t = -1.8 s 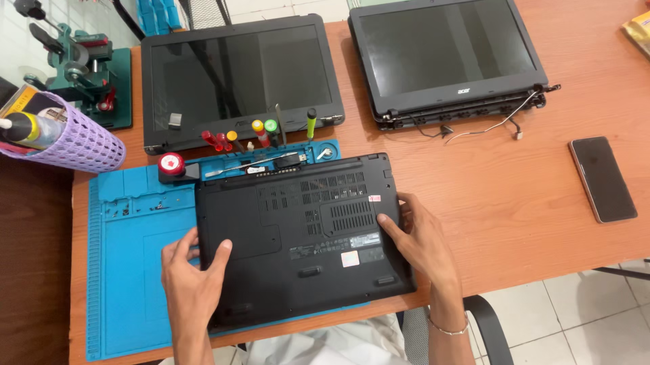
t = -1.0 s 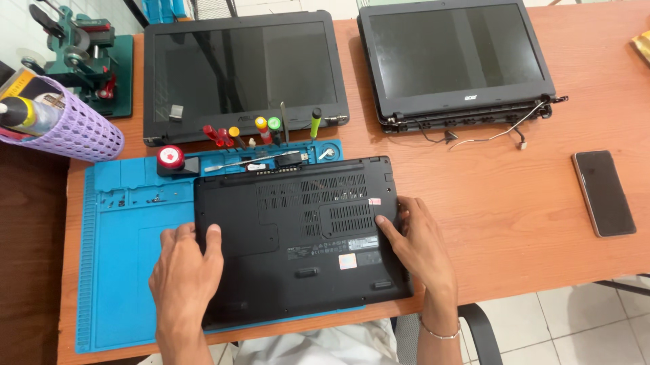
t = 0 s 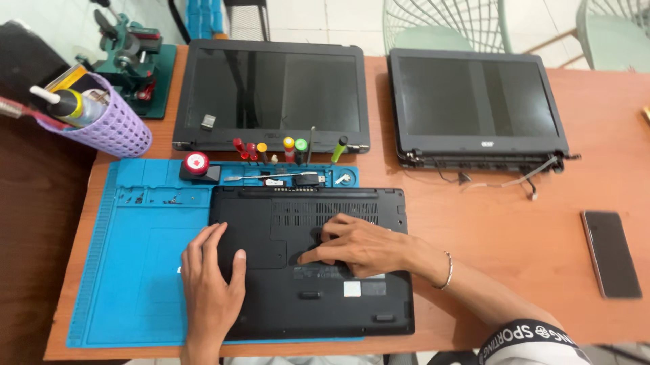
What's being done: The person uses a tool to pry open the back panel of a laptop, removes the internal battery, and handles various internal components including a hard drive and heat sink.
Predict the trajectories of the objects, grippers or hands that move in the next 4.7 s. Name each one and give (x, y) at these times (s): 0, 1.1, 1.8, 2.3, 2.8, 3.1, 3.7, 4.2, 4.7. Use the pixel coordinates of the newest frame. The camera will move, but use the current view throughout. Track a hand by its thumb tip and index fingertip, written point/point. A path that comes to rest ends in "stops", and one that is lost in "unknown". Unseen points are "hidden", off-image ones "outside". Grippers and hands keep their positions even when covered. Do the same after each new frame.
left hand: (241, 252)/(225, 226) (242, 249)/(225, 222) (323, 254)/(327, 246) (333, 265)/(327, 257) (328, 265)/(328, 252) (325, 274)/(318, 261) (336, 271)/(335, 258) (350, 283)/(351, 272) (351, 286)/(349, 275)
right hand: (338, 263)/(298, 261) (346, 253)/(301, 258) (366, 238)/(364, 203) (368, 236)/(365, 204) (381, 238)/(367, 205) (401, 243)/(374, 200) stops

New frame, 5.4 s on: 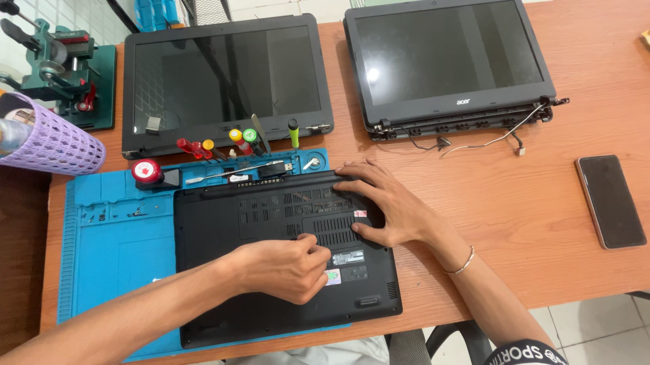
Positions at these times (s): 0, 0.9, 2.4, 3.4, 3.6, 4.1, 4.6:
left hand: (309, 271)/(291, 268) (308, 271)/(292, 269) (309, 267)/(292, 265) (306, 268)/(292, 262) (305, 266)/(289, 263) (302, 266)/(287, 264) (289, 251)/(278, 253)
right hand: (358, 230)/(338, 188) (358, 229)/(338, 191) (357, 233)/(338, 193) (352, 233)/(334, 192) (351, 232)/(334, 192) (351, 231)/(332, 191) (348, 237)/(326, 206)

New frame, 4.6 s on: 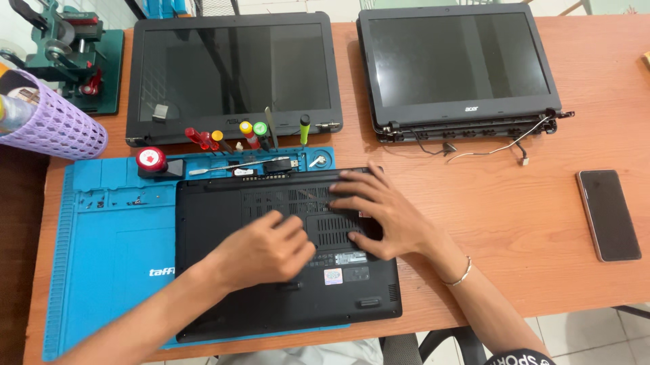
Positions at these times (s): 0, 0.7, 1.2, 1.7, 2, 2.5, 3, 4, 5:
metal pry tool: (237, 166) (237, 166) (237, 166) (237, 166) (237, 166) (237, 166) (237, 166) (243, 171) (249, 172)
left hand: (294, 250)/(283, 252) (248, 238)/(238, 256) (243, 233)/(237, 248) (240, 231)/(234, 247) (241, 231)/(235, 248) (242, 233)/(237, 249) (242, 233)/(239, 245) (208, 186)/(209, 180) (204, 176)/(206, 180)
right hand: (354, 239)/(334, 206) (330, 250)/(295, 263) (318, 251)/(284, 263) (319, 253)/(286, 264) (319, 257)/(285, 266) (331, 247)/(287, 221) (337, 247)/(299, 209) (328, 205)/(330, 176) (326, 207)/(330, 174)

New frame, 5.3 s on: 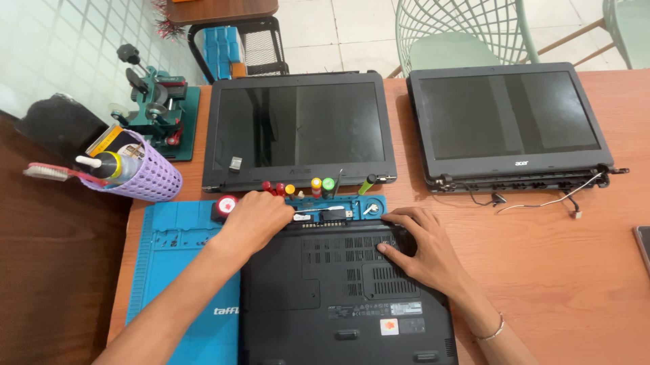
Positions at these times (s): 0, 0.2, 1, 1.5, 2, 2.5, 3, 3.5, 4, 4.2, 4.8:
metal pry tool: (305, 211) (304, 211) (297, 211) (302, 213) (305, 211) (315, 268) (324, 283) (321, 319) (325, 316) (327, 319) (337, 329)
left hand: (272, 216)/(272, 221) (272, 215)/(268, 220) (263, 214)/(263, 217) (254, 211)/(254, 214) (260, 223)/(252, 228) (278, 278)/(278, 269) (308, 304)/(325, 281) (303, 343)/(314, 322) (308, 347)/(320, 328) (309, 347)/(323, 316) (332, 346)/(331, 328)
right hand: (382, 248)/(386, 217) (383, 248)/(387, 218) (382, 249)/(388, 218) (381, 249)/(385, 218) (381, 247)/(386, 217) (374, 270)/(374, 264) (376, 276)/(378, 273) (381, 279)/(378, 269) (383, 276)/(377, 267) (383, 279)/(377, 268) (381, 285)/(374, 267)

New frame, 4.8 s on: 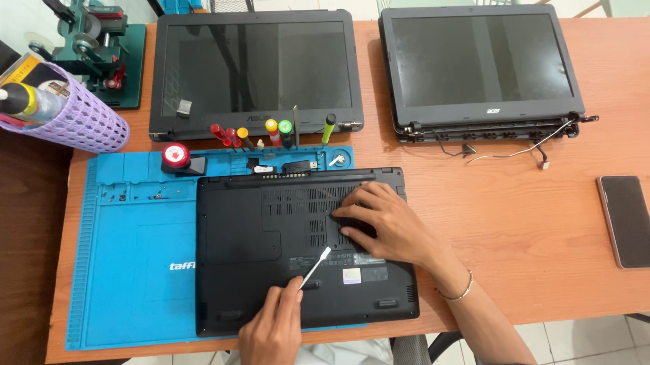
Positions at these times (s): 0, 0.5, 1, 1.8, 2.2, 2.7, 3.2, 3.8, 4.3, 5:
metal pry tool: (304, 282) (304, 281) (282, 253) (287, 251) (294, 238) (289, 241) (289, 231) (283, 218) (287, 248) (284, 232)
left hand: (297, 296)/(296, 279) (300, 289)/(300, 273) (290, 258)/(284, 250) (290, 256)/(281, 251) (304, 241)/(289, 240) (294, 245)/(283, 245) (290, 235)/(279, 234) (289, 221)/(279, 214) (293, 248)/(282, 253) (288, 233)/(281, 230)
right hand: (345, 234)/(338, 216) (343, 252)/(334, 221) (337, 254)/(332, 219) (334, 253)/(331, 216) (334, 256)/(333, 214) (335, 250)/(333, 215) stops

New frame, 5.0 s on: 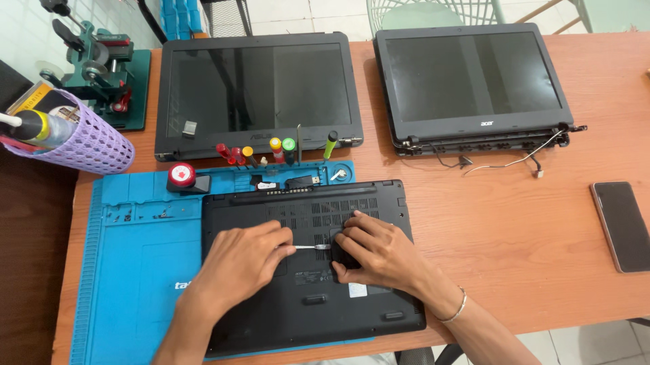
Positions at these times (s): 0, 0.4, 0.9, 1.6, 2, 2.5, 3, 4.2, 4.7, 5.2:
metal pry tool: (287, 247) (298, 243) (293, 256) (292, 261) (283, 243) (257, 244) (270, 186) (258, 179) stops
small black vented laptop cover panel: (356, 249) (355, 249) (355, 247) (354, 241) (353, 235) (358, 226) (363, 224) (356, 232) (344, 240) (416, 245)
left hand: (292, 249)/(284, 246) (296, 245)/(289, 247) (301, 256)/(289, 255) (297, 263)/(289, 261) (284, 245)/(274, 242) (252, 250)/(250, 248) (259, 190)/(261, 185) (279, 237)/(270, 204) (325, 261)/(325, 217) (399, 270)/(393, 224)
right hand: (337, 259)/(339, 237) (337, 259)/(341, 239) (336, 257)/(340, 239) (339, 249)/(346, 241) (354, 250)/(354, 224) (369, 234)/(361, 220) (366, 231)/(367, 218) (358, 239)/(357, 227) (347, 248)/(339, 222) (429, 279)/(423, 225)

